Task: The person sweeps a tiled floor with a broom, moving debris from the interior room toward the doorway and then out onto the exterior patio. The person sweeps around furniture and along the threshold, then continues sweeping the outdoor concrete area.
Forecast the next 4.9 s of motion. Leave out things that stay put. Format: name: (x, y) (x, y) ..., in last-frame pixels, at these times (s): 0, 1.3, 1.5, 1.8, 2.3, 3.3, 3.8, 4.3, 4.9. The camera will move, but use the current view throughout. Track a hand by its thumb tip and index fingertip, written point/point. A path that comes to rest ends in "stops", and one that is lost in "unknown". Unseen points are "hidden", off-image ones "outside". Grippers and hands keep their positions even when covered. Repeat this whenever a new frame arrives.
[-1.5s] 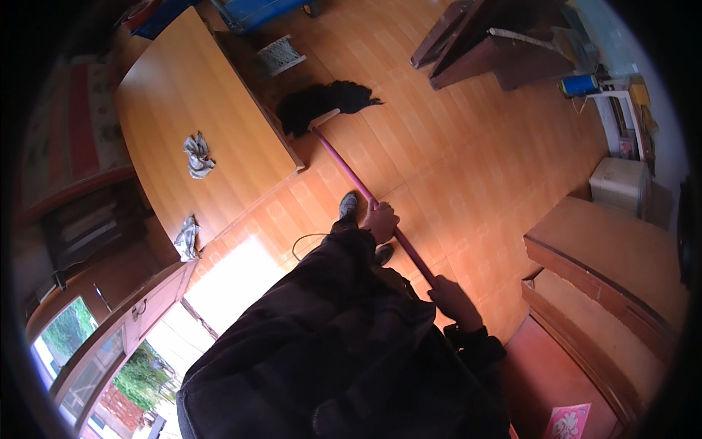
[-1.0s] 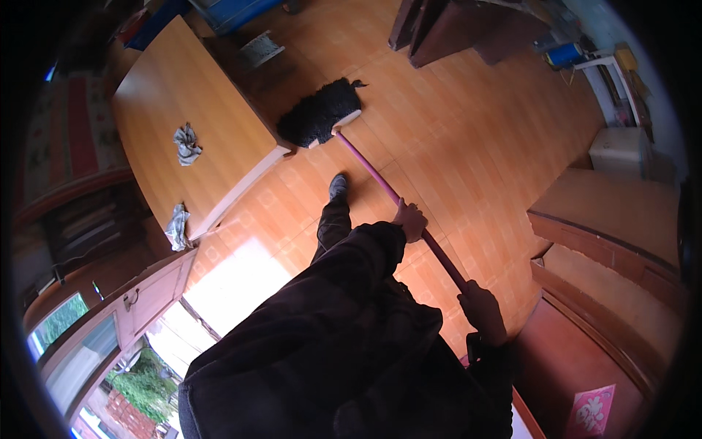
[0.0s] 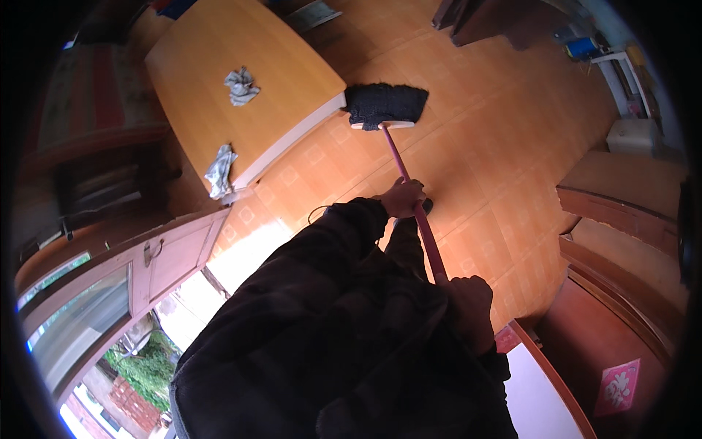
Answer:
pink-handled broom with black head: (403, 170) (281, 302) (272, 306) (244, 307) (237, 335) (256, 332) (260, 305) (233, 332) (229, 364)
left hand: (420, 214)/(416, 206) (329, 304)/(323, 302) (321, 298)/(318, 293) (302, 295)/(298, 291) (275, 329)/(275, 323) (288, 341)/(288, 339) (316, 313)/(314, 302) (267, 322)/(265, 318) (251, 358)/(247, 356)
right hand: (434, 297)/(440, 279) (338, 395)/(325, 389) (325, 406)/(318, 403) (284, 406)/(286, 401) (286, 368)/(291, 364) (384, 342)/(386, 340) outside (283, 372)/(284, 375) (306, 312)/(309, 321)

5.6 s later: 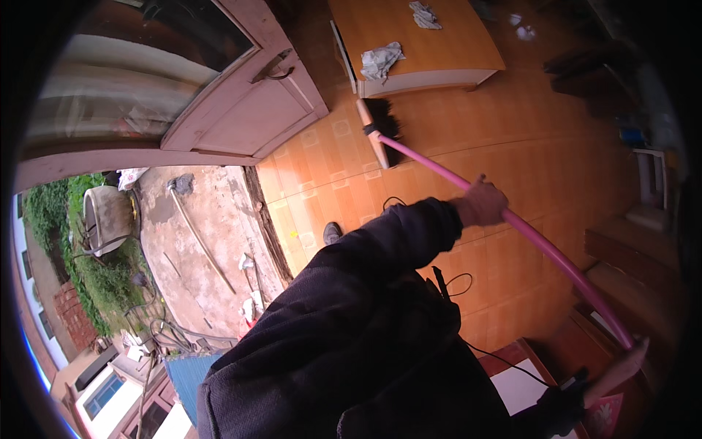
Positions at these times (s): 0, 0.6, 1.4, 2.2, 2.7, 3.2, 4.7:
pink-handled broom with black head: (461, 184) (360, 179) (268, 242) (501, 229) (509, 173) (454, 178) (367, 258)
left hand: (499, 221)/(492, 214) (383, 181)/(380, 176) (312, 241)/(305, 238) (482, 227)/(477, 222) (485, 216)/(485, 208) (417, 205)/(423, 203) (319, 256)/(322, 255)
right hand: (636, 343)/(643, 333) (461, 257)/(460, 253) (481, 225)/(466, 239) (607, 405)/(604, 382) (483, 264)/(498, 257) (401, 221)/(410, 220) (254, 288)/(270, 291)

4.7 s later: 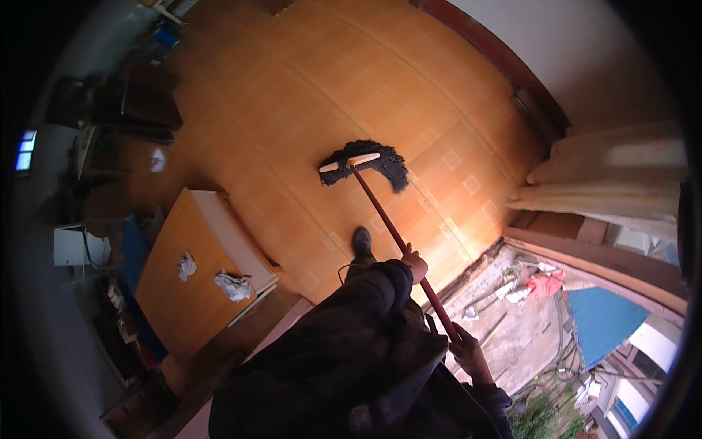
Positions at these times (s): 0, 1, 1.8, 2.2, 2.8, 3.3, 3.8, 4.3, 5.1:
pink-handled broom with black head: (394, 234) (381, 206) (349, 177) (286, 113) (338, 104) (452, 106) (449, 48) outside (396, 56)
left hand: (414, 276)/(414, 272) (410, 236)/(411, 235) (393, 215)/(391, 212) (319, 138)/(319, 135) (376, 127)/(375, 127) (488, 157)/(482, 152) (480, 83)/(475, 80) (380, 26)/(377, 25) (408, 96)/(409, 95)
right hand: (447, 344)/(452, 323) (476, 309)/(473, 291) (492, 277)/(493, 278) (363, 150)/(368, 142) (417, 118)/(418, 113) (636, 153)/(628, 153) (624, 126)/(620, 132) (399, 16)/(400, 17) (451, 97)/(453, 95)

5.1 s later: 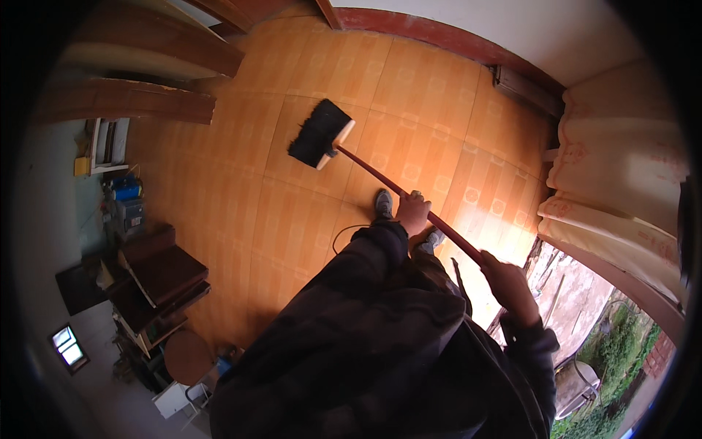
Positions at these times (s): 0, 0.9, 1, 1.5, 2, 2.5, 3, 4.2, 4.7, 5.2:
pink-handled broom with black head: (395, 188) (483, 236) (481, 218) (440, 130) (435, 171) (470, 255) (501, 316) (538, 350) (546, 354) (555, 342)
left hand: (424, 213)/(424, 209) (506, 277)/(502, 266) (503, 260)/(500, 248) (454, 168)/(453, 168) (425, 201)/(430, 198) (444, 256)/(443, 250) (474, 295)/(473, 288) (515, 337)/(514, 329) (529, 337)/(525, 335) (533, 319)/(530, 320)
right hand: (483, 270)/(483, 257) (596, 365)/(589, 371) (596, 354)/(589, 358) (491, 227)/(491, 219) (454, 261)/(454, 255) (479, 342)/(481, 340) (515, 375)/(512, 373) (548, 395)/(550, 388) (554, 396)/(560, 386) (573, 386)/(576, 380)

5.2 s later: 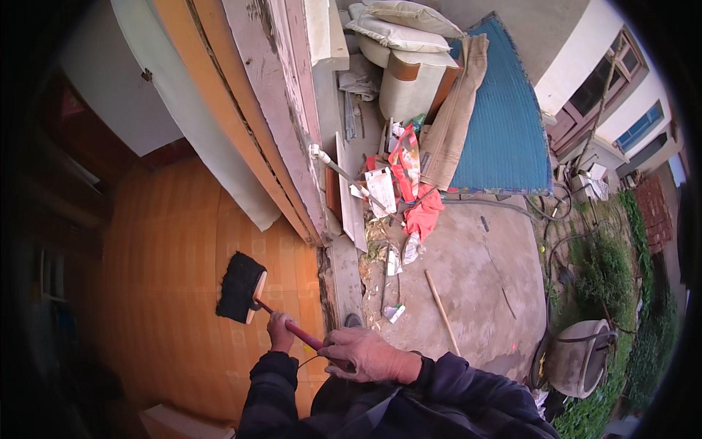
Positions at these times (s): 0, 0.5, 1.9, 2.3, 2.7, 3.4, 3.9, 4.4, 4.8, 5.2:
pink-handled broom with black head: (280, 319) (318, 343) (393, 336) (353, 340) (301, 372) (342, 351) (381, 304) (390, 314) (396, 313) (405, 318)
left hand: (294, 320)/(289, 322) (316, 329)/(312, 333) (427, 337)/(418, 335) (384, 339)/(379, 339) (327, 362)/(325, 363) (352, 339)/(351, 338) (401, 293)/(399, 284) (406, 297)/(402, 297) (412, 294)/(408, 294) (419, 302)/(415, 302)
right hand: (333, 369)/(325, 354) (384, 384)/(368, 381) (533, 310)/(539, 307) (491, 305)/(495, 302) (426, 335)/(426, 328) (471, 312)/(467, 306) (542, 285)/(532, 275) (541, 269)/(527, 257) (546, 252)/(531, 242) (543, 241)/(532, 231)

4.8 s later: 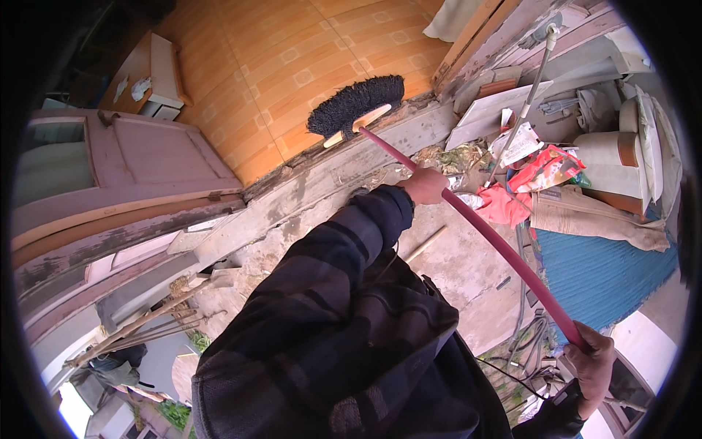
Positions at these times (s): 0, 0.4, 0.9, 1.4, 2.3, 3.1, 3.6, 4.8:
pink-handled broom with black head: (422, 175) (419, 189) (377, 222) (369, 261) (403, 174) (340, 233) (362, 265) (475, 221)
left hand: (442, 199)/(438, 194) (435, 210)/(432, 206) (396, 233)/(392, 229) (405, 275)/(397, 265) (429, 211)/(428, 203) (366, 240)/(360, 231) (399, 280)/(393, 267) (492, 306)/(494, 287)
right hand: (568, 352)/(576, 324) (579, 341)/(582, 322) (571, 308)/(569, 291) (586, 260)/(581, 264) (577, 326)/(574, 320) (557, 268)/(557, 268) (581, 243)/(577, 246) outside

